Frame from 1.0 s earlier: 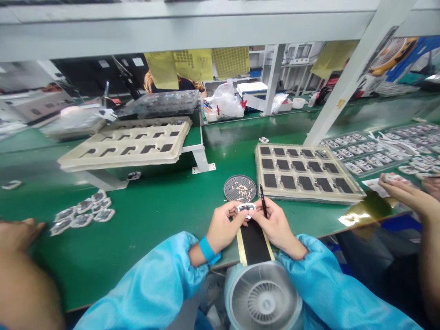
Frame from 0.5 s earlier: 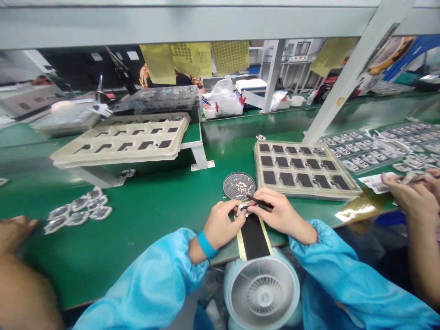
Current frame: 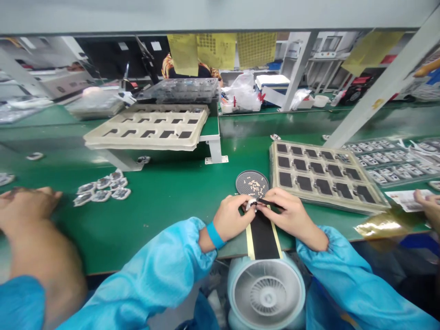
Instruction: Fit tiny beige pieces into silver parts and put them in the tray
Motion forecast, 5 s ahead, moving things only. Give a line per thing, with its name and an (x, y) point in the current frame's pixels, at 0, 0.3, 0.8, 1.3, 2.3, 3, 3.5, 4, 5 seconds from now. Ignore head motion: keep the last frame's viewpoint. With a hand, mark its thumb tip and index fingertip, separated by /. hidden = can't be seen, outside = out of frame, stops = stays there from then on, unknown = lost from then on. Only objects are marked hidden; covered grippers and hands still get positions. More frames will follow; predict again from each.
black tweezers: (269, 204) (254, 193) (275, 187) (294, 201) (281, 193) (284, 202) (282, 210) (276, 200) (271, 189)
silver housing part: (251, 203) (238, 196) hidden hidden hidden hidden hidden hidden hidden
left hand: (252, 207)/(256, 207) (243, 196)/(247, 195) (194, 149)/(192, 150) unknown
right hand: (262, 208)/(259, 204) (253, 194)/(250, 194) (268, 189)/(265, 193) (281, 204)/(281, 203) (264, 198)/(266, 197) (267, 205)/(267, 202) (260, 214)/(260, 209) (259, 207)/(260, 203) (254, 192)/(256, 195)

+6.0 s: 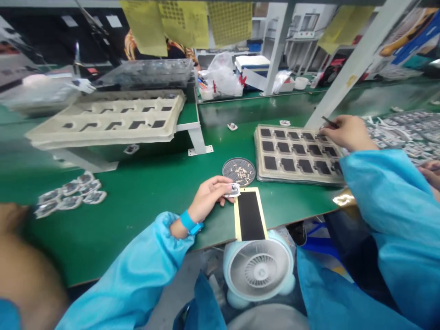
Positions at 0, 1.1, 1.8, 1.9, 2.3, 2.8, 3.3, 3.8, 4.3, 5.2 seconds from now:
black tweezers: (330, 122) hidden hidden hidden (251, 183) (253, 185) (249, 188) (243, 172) (276, 177) (289, 184)
silver housing part: (232, 190) (236, 187) (237, 187) (237, 188) (237, 188) (237, 190) (234, 190) (226, 181) hidden hidden
small circuit board: (322, 137) (240, 188) (240, 188) (239, 189) (239, 188) (238, 190) (235, 190) (227, 181) hidden hidden
left hand: (234, 184)/(233, 183) (239, 191)/(238, 179) (240, 193)/(239, 179) (240, 194)/(239, 179) (242, 193)/(240, 181) (241, 193)/(240, 191) (235, 194)/(239, 191) (222, 182)/(225, 176) (187, 155)/(179, 156) (232, 138)/(224, 132)
right hand: (319, 130)/(327, 128) (240, 190)/(248, 200) (243, 188)/(250, 198) (242, 189)/(249, 195) (239, 191)/(240, 186) (238, 193)/(241, 190) (243, 192)/(240, 189) (234, 176)/(235, 175) (273, 177)/(271, 184) (279, 188)/(277, 187)

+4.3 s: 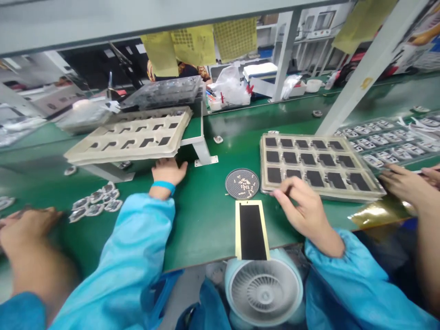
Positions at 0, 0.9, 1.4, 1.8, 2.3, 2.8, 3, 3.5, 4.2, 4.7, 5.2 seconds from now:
black tweezers: (278, 193) (295, 200) (273, 193) (272, 194) (269, 205) (290, 198) (361, 140) (288, 183) outside hidden hidden
silver housing part: (218, 139) (233, 142) (235, 207) (236, 205) (236, 205) (235, 203) (235, 204) (232, 202) (211, 186) (206, 189) (210, 189)
left hand: (193, 167)/(186, 168) (237, 149)/(230, 143) (245, 219)/(241, 199) (245, 219)/(241, 200) (245, 217)/(242, 198) (243, 212)/(238, 196) (239, 206)/(232, 195) (237, 202)/(235, 195) (216, 184)/(215, 179) stops
right hand: (275, 194)/(273, 200) (284, 204)/(281, 203) (258, 197)/(259, 194) (259, 197)/(260, 195) (254, 211)/(253, 206) (287, 198)/(280, 204) (340, 141)/(335, 150) (287, 190)/(291, 184) unknown

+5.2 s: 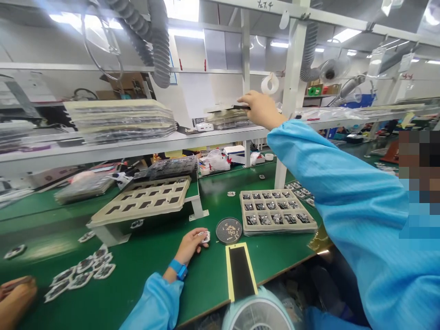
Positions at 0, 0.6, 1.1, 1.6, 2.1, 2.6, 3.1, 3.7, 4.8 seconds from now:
black tweezers: (241, 106) (242, 99) (247, 154) (251, 202) (245, 224) (245, 230) (245, 228) (244, 228) (239, 229)
silver housing part: (206, 236) (204, 235) (208, 237) (228, 232) (229, 238) stops
small circuit board: hidden hidden (258, 204) (249, 206) (234, 226) (229, 236) (229, 235) stops
left hand: (210, 233)/(208, 231) (208, 232)/(207, 230) (211, 232)/(210, 230) (230, 237)/(230, 226) (232, 239)/(232, 231) (232, 247)/(232, 228) (232, 246)/(231, 228) (232, 243)/(231, 228) (232, 237)/(233, 229)
right hand: (245, 108)/(239, 99) (241, 103)/(245, 107) (246, 174)/(249, 177) (250, 208)/(252, 204) (239, 226)/(240, 226) (232, 238)/(236, 241) (233, 237)/(238, 241) (233, 236)/(237, 241) (230, 235)/(232, 232)

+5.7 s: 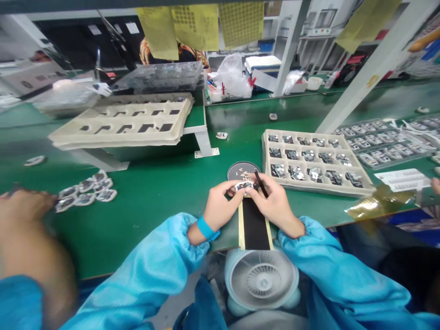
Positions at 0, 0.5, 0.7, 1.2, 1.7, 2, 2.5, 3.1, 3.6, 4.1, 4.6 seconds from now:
black tweezers: (261, 184) (260, 186) (258, 189) (245, 173) (245, 178) (243, 178) (244, 178) (242, 175) (269, 176) (284, 187) (293, 187)
silver housing part: (244, 186) (241, 189) (241, 189) (230, 179) (230, 180) (230, 180) (229, 179) (228, 178) (188, 161) hidden hidden
silver housing part: (221, 136) (221, 136) (221, 136) (221, 136) (221, 136) (221, 136) hidden hidden hidden hidden (196, 166)
left hand: (245, 190)/(246, 185) (242, 192)/(248, 187) (242, 192)/(247, 186) (232, 182)/(236, 178) (231, 182)/(236, 177) (231, 183)/(236, 178) (230, 183)/(235, 178) (230, 181)/(234, 177) (186, 159)/(187, 157) (202, 142)/(197, 138) (206, 173)/(196, 159)
right hand: (247, 187)/(249, 178) (252, 189)/(251, 187) (251, 193)/(248, 190) (240, 178)/(236, 175) (237, 180)/(234, 180) (237, 181)/(234, 180) (237, 181)/(231, 180) (238, 177)/(237, 177) (260, 176)/(258, 178) (274, 192)/(274, 196) (274, 194)/(274, 192)

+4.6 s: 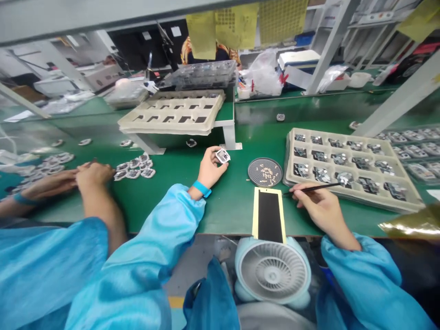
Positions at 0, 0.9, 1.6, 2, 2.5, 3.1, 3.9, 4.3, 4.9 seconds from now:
black tweezers: (316, 188) (299, 181) (294, 175) (293, 173) (315, 163) (329, 172) (295, 195) (292, 193) (292, 189)
silver housing part: (222, 156) (263, 178) (267, 182) (267, 182) (266, 181) (274, 179) (274, 188) (276, 187) (278, 184)
small circuit board: (321, 174) (321, 174) (321, 174) (321, 174) (332, 174) (344, 174) (274, 190) (273, 191) (274, 187)
left hand: (228, 165)/(221, 150) (259, 192)/(261, 171) (264, 196)/(264, 174) (263, 197)/(265, 175) (263, 196)/(262, 174) (269, 179)/(262, 172) (270, 178)/(275, 180) (272, 181)/(275, 180) (276, 193)/(276, 177)
right hand: (294, 192)/(294, 191) (277, 183)/(275, 180) (272, 178)/(270, 177) (272, 176)/(271, 176) (305, 158)/(295, 166) (325, 175)/(331, 174) (281, 193)/(283, 199) (279, 191)/(280, 199) (279, 189)/(285, 191)

